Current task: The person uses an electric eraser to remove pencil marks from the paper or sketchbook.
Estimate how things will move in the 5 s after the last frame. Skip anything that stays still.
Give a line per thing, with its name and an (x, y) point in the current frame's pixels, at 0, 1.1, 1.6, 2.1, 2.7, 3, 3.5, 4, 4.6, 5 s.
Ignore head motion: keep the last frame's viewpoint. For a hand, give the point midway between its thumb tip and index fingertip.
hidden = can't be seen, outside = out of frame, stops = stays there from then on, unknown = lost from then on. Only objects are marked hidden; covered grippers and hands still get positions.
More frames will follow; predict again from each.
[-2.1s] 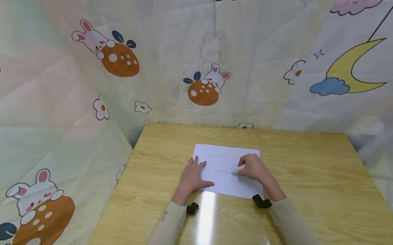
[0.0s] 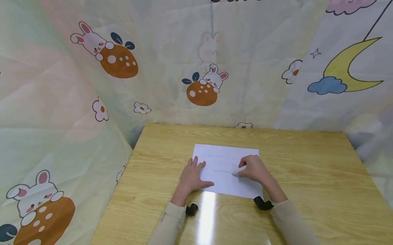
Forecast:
white electric eraser: (241, 169) (240, 171) (237, 168) (240, 170) (236, 169) stops

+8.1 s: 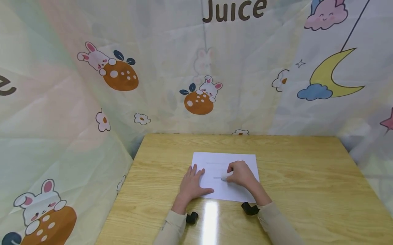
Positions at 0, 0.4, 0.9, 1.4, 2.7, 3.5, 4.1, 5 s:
white electric eraser: (230, 175) (229, 175) (227, 172) (228, 175) (224, 174) (225, 176) (224, 175) (221, 174)
right hand: (230, 178) (229, 177) (227, 177) (227, 177) (224, 177) stops

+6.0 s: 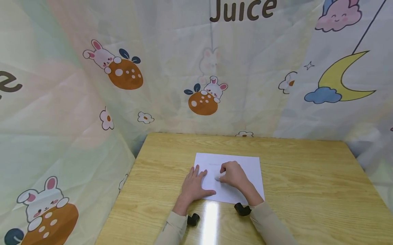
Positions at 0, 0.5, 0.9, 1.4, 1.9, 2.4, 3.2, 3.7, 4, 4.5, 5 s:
white electric eraser: (223, 175) (223, 175) (222, 174) (224, 176) (222, 174) (227, 173) (226, 173) (224, 174) (224, 174) (225, 173) (233, 171)
right hand: (223, 179) (223, 179) (222, 178) (223, 178) (222, 178) (225, 177) (226, 176) (225, 176) (225, 176) (226, 175) (232, 171)

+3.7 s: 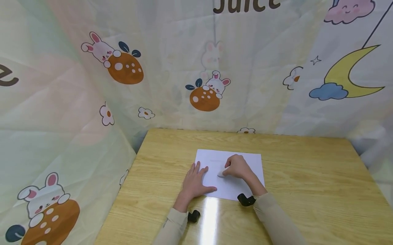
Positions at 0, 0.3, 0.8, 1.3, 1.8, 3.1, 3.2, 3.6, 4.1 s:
white electric eraser: (226, 171) (225, 171) (227, 170) (235, 168) (243, 166) (279, 166) (284, 166) (300, 164) (317, 166)
right hand: (227, 173) (226, 173) (228, 172) (234, 169) (241, 167) (281, 168) (286, 167) (302, 166) (319, 169)

